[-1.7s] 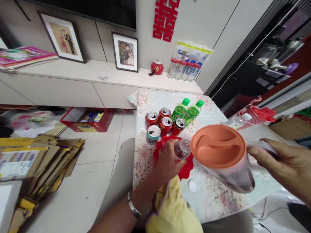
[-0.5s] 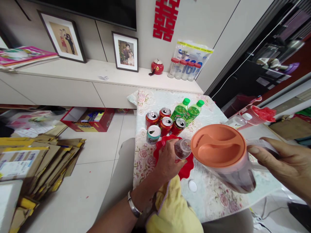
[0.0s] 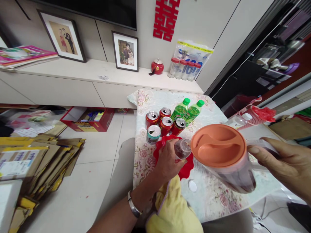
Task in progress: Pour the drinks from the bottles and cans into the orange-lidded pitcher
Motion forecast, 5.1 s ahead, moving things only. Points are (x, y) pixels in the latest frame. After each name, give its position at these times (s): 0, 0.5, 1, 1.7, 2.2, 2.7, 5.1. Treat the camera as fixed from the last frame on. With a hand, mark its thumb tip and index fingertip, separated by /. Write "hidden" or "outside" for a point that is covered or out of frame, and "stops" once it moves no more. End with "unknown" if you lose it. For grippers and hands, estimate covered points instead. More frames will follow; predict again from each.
right hand: (246, 150)/(245, 154) (248, 150)/(246, 154) (247, 149)/(249, 156) (247, 148)/(251, 156) (249, 147)/(250, 153) (245, 146)/(252, 156) unknown

